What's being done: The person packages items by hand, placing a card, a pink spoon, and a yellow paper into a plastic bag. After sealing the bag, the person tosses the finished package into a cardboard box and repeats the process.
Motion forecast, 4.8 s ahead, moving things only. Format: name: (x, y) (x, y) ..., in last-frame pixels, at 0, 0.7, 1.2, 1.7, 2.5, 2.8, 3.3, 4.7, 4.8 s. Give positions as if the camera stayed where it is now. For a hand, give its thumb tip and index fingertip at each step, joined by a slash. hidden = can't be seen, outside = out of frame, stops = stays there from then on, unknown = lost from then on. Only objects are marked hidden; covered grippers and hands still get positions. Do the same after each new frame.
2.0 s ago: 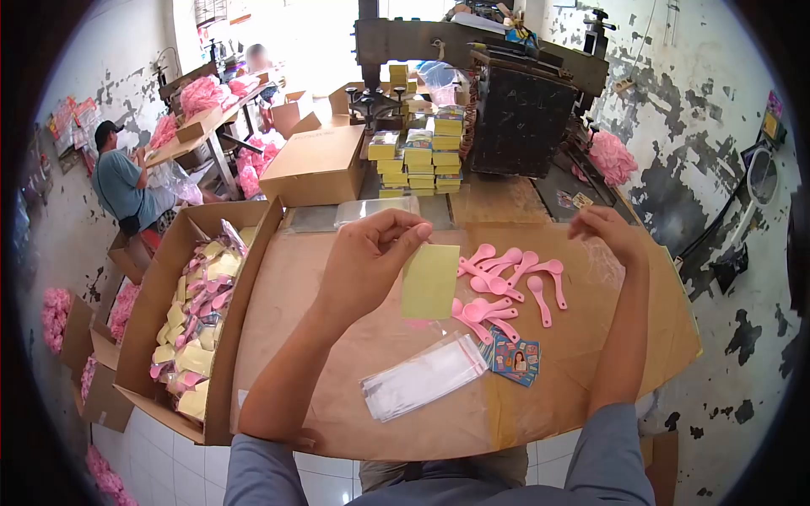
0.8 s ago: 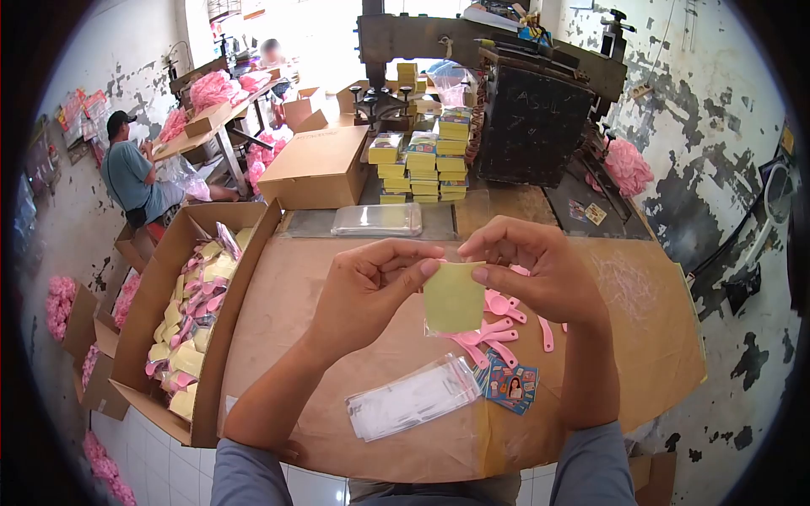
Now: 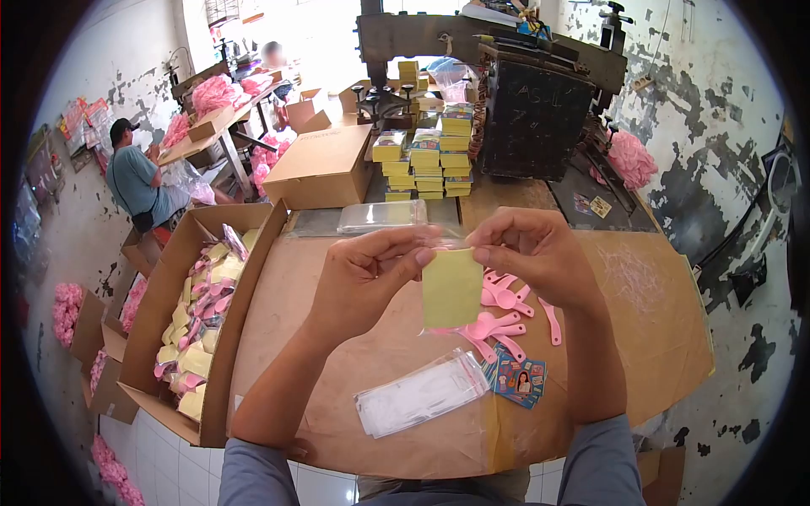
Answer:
clear bag packed with yellow card and spoon: (452, 288) (453, 289) (451, 292) (452, 293) (449, 265) (442, 257) (232, 236) (212, 252) hidden
left hand: (426, 252)/(435, 237) (418, 259)/(435, 242) (409, 256)/(428, 249) (425, 265)/(434, 247) (431, 265)/(427, 224) (415, 262)/(415, 240) (216, 219)/(184, 218) (218, 262)/(218, 263) (215, 253)/(213, 254)
right hand: (479, 257)/(471, 240) (482, 249)/(471, 239) (490, 257)/(473, 250) (478, 268)/(468, 253) (475, 275)/(461, 237) (474, 266)/(460, 228) (483, 253)/(471, 228) (478, 272)/(469, 252) (474, 275)/(467, 255)

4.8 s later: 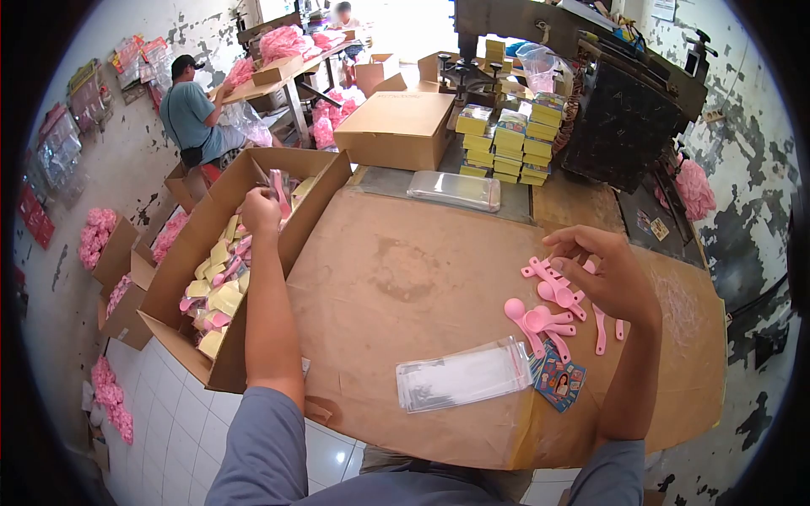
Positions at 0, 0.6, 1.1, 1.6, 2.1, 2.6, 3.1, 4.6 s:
blue picture card with yellow back: (561, 382) (561, 382) (560, 384) (519, 397) (521, 342) (507, 356) (482, 364) (463, 384)
pink plastic spoon: hidden hidden (552, 313) (552, 313) (552, 313) (552, 313) (552, 313) (504, 360)
left hand: (270, 194)/(268, 194) (419, 172)/(410, 155) (477, 361)/(475, 348) (471, 348)/(472, 344) (470, 339)/(479, 327) (478, 356)/(484, 337) (478, 357)/(487, 338) (480, 362)/(486, 349)
right hand: (557, 267)/(552, 244) (568, 292)/(561, 273) (574, 379)/(580, 365) (543, 379)/(541, 372) (536, 336)/(534, 329) (523, 347)/(523, 328) (503, 363)/(504, 345) (529, 353)/(522, 338)

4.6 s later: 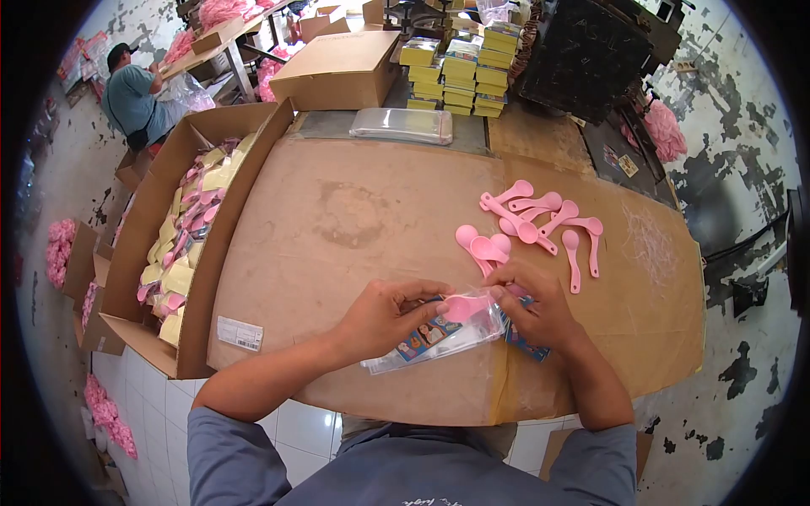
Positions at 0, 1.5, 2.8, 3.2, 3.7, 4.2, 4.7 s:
clear plastic bag: (428, 331) (417, 341) (399, 334) (418, 323) (431, 317) (452, 314) (454, 315)
blue picture card with yellow back: (427, 335) (417, 343) (398, 335) (417, 324) (431, 317) (452, 314) (454, 315)
pink plastic spoon: (471, 305) hidden (414, 358) (423, 350) (429, 347) (449, 352) (451, 352)
left hand: (443, 309)/(448, 294) (440, 308)/(448, 296) (429, 287)/(433, 254) (425, 272)/(440, 262) (428, 282)/(442, 276) (428, 287)/(434, 278) (420, 293)/(434, 283)
right hand: (498, 296)/(487, 278) (444, 305)/(445, 291) (669, 272)/(670, 253) (665, 268)/(673, 243) (459, 298)/(451, 278) (475, 289)/(467, 282) (481, 294)/(472, 285)

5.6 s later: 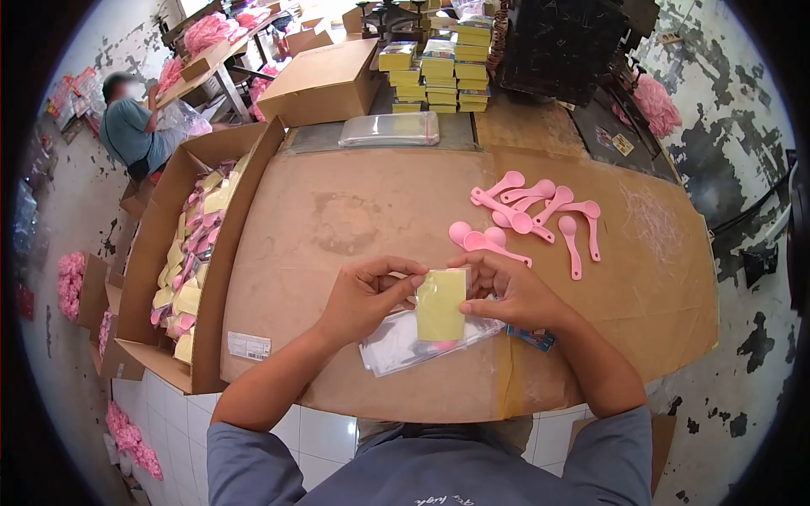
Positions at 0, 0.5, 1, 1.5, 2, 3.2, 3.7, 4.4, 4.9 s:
clear plastic bag: (440, 306) (391, 225) hidden hidden hidden hidden hidden hidden hidden
blue picture card with yellow back: (440, 305) (389, 221) hidden hidden hidden hidden hidden hidden hidden
pink plastic spoon: (444, 344) (417, 267) hidden hidden hidden hidden hidden hidden hidden
clear plastic bag: (399, 348) (399, 348) (399, 348) (439, 323) (428, 323) (434, 324) (421, 321) (402, 319) (406, 325)
blue picture card with yellow back: (534, 322) (534, 322) (534, 322) (537, 287) (474, 326) (469, 310) (425, 317) (420, 312) (425, 324)
pink plastic spoon: (492, 248) (492, 248) (492, 248) (492, 248) (492, 248) (492, 248) (493, 248) (481, 270) (471, 290)
left hand: (417, 281)/(422, 270) (366, 237)/(373, 231) (438, 306)/(436, 278) (428, 299)/(429, 283) (425, 295)/(426, 291) (443, 318)/(450, 278) (436, 303)/(442, 272) (431, 293)/(437, 264) (436, 303)/(445, 280)
right hand: (463, 306)/(450, 269) (483, 286)/(474, 247) (537, 315)/(537, 291) (539, 284)/(534, 270) (483, 321)/(479, 313) (479, 302)/(474, 277) (497, 275)/(498, 261) (506, 272)/(505, 258) (500, 283)/(496, 273)

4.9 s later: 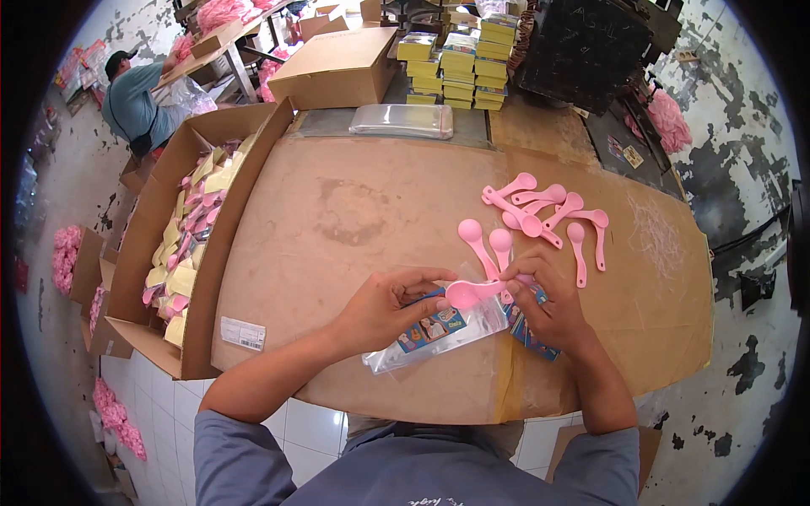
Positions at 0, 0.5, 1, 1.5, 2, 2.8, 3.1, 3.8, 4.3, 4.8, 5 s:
clear plastic bag: (423, 326) (427, 335) (425, 351) (442, 341) (424, 333) (421, 323) (426, 317) (428, 319) (445, 311) stops
blue picture card with yellow back: (430, 323) (431, 334) (425, 360) (449, 341) (432, 330) (424, 323) (428, 319) (428, 319) (445, 312) stops
pink plastic spoon: (481, 291) (466, 310) (440, 340) (472, 326) (418, 356) (423, 352) (425, 350) (427, 349) (444, 346) stops
left hand: (443, 302)/(453, 279) (446, 312)/(457, 287) (448, 339)/(464, 311) (444, 355)/(467, 294) (431, 308)/(443, 271) (424, 294)/(440, 257) (426, 288)/(440, 251) (424, 281)/(434, 243) (432, 288)/(441, 266) stops
right hand: (510, 285)/(507, 276) (490, 308)/(478, 278) (484, 342)/(462, 290) (493, 311)/(486, 305) (466, 280)/(464, 262) (674, 272)/(670, 277) (675, 271)/(682, 240) (449, 311)/(451, 269) (467, 288)/(461, 270) (474, 274)/(464, 269) (471, 282)/(463, 271)

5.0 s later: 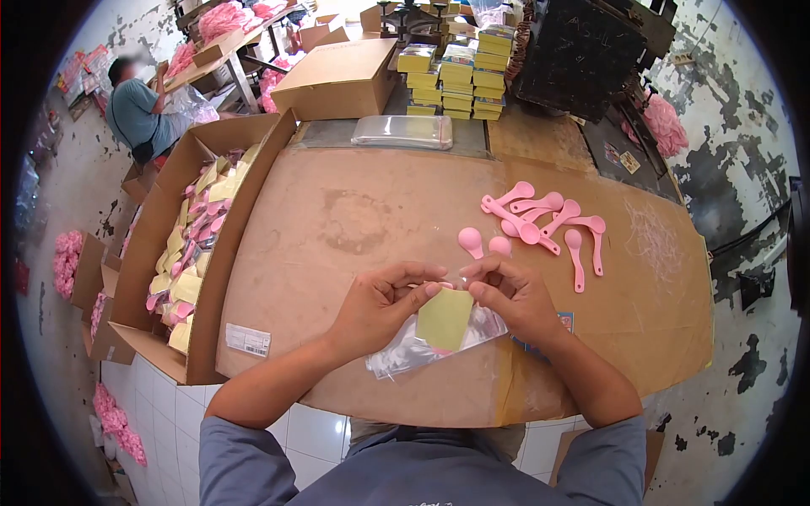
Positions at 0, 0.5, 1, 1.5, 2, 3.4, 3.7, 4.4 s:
clear plastic bag: (444, 319) (443, 315) (446, 315) (446, 315) (450, 314) (448, 290) (272, 173) hidden
blue picture card with yellow back: (444, 319) (443, 315) (446, 316) (446, 316) (450, 314) (448, 289) (263, 172) hidden
pink plastic spoon: (442, 352) (445, 348) (447, 346) (445, 345) (452, 346) (453, 330) (311, 169) hidden
clear plastic bag: (402, 354) (402, 354) (402, 354) (402, 354) (402, 354) (402, 354) (402, 354) (439, 333)
blue picture card with yellow back: (549, 337) (549, 337) (549, 337) (549, 337) (549, 337) (549, 337) (549, 337) (549, 296)
left hand: (433, 288)/(442, 275) (429, 286)/(437, 276) (428, 288)/(440, 276) (424, 291)/(440, 280) (425, 288)/(441, 282) (436, 300)/(441, 273) (283, 211)/(296, 183) (442, 297)/(438, 284)
right hand: (471, 288)/(463, 277) (471, 291)/(466, 279) (477, 291)/(469, 279) (476, 292)/(468, 281) (483, 284)/(470, 281) (468, 304)/(462, 273) (525, 285)/(524, 257) (558, 299)/(560, 281)

